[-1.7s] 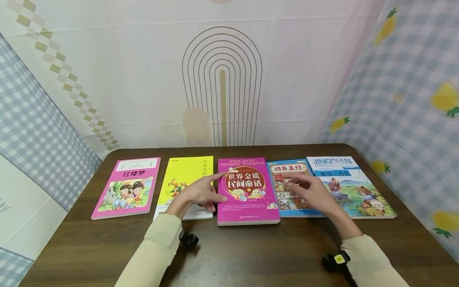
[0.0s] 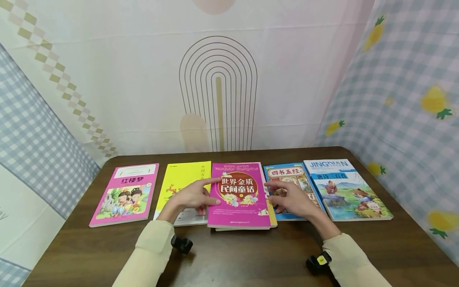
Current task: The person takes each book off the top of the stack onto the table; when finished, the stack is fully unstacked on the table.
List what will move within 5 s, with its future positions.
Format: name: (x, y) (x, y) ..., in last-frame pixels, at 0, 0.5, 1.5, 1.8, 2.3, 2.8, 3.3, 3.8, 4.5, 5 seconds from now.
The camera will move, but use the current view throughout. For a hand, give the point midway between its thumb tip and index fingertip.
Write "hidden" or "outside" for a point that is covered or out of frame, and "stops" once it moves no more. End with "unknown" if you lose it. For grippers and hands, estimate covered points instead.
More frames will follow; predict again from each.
magenta folk tales book: (239, 195) (237, 196) (238, 196) (236, 196) (232, 197) (225, 200) (212, 210) (183, 223) (129, 254) (105, 272)
left hand: (223, 190) (220, 193) (222, 192) (220, 191) (216, 189) (208, 193) (191, 201) (159, 218) (95, 255) (69, 269)

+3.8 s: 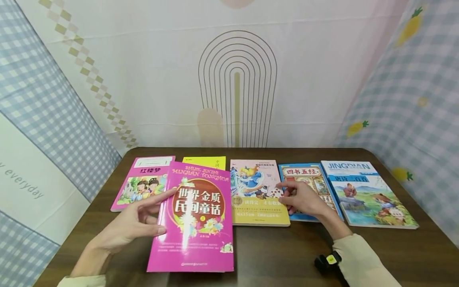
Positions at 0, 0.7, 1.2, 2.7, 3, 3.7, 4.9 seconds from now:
magenta folk tales book: (196, 214) (145, 239) (123, 253) (111, 260) (111, 260) (111, 253) (111, 253)
left hand: (173, 208) (115, 237) (92, 248) (84, 257) (84, 258) unknown

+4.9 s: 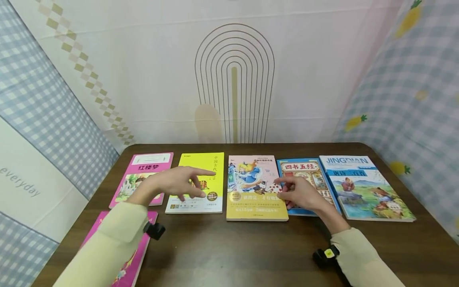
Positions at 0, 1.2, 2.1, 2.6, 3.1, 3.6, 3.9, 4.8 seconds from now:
pink and yellow Alice in Wonderland book: (255, 187) (255, 187) (255, 187) (253, 185) (247, 187) (247, 186) (243, 185) (236, 186)
left hand: (211, 186) (238, 182) (241, 180) (237, 178) (231, 177) (228, 176) (226, 175) (216, 176)

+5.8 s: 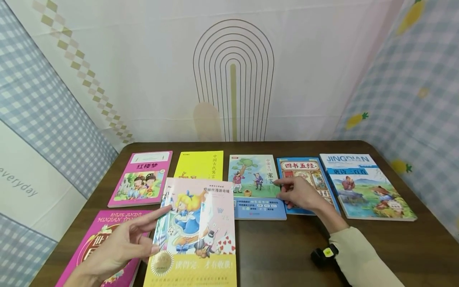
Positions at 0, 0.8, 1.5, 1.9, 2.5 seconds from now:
pink and yellow Alice in Wonderland book: (195, 235) (186, 258) (184, 261) (184, 260) (184, 254)
left hand: (166, 225) (159, 247) (162, 258) (162, 254) (164, 248)

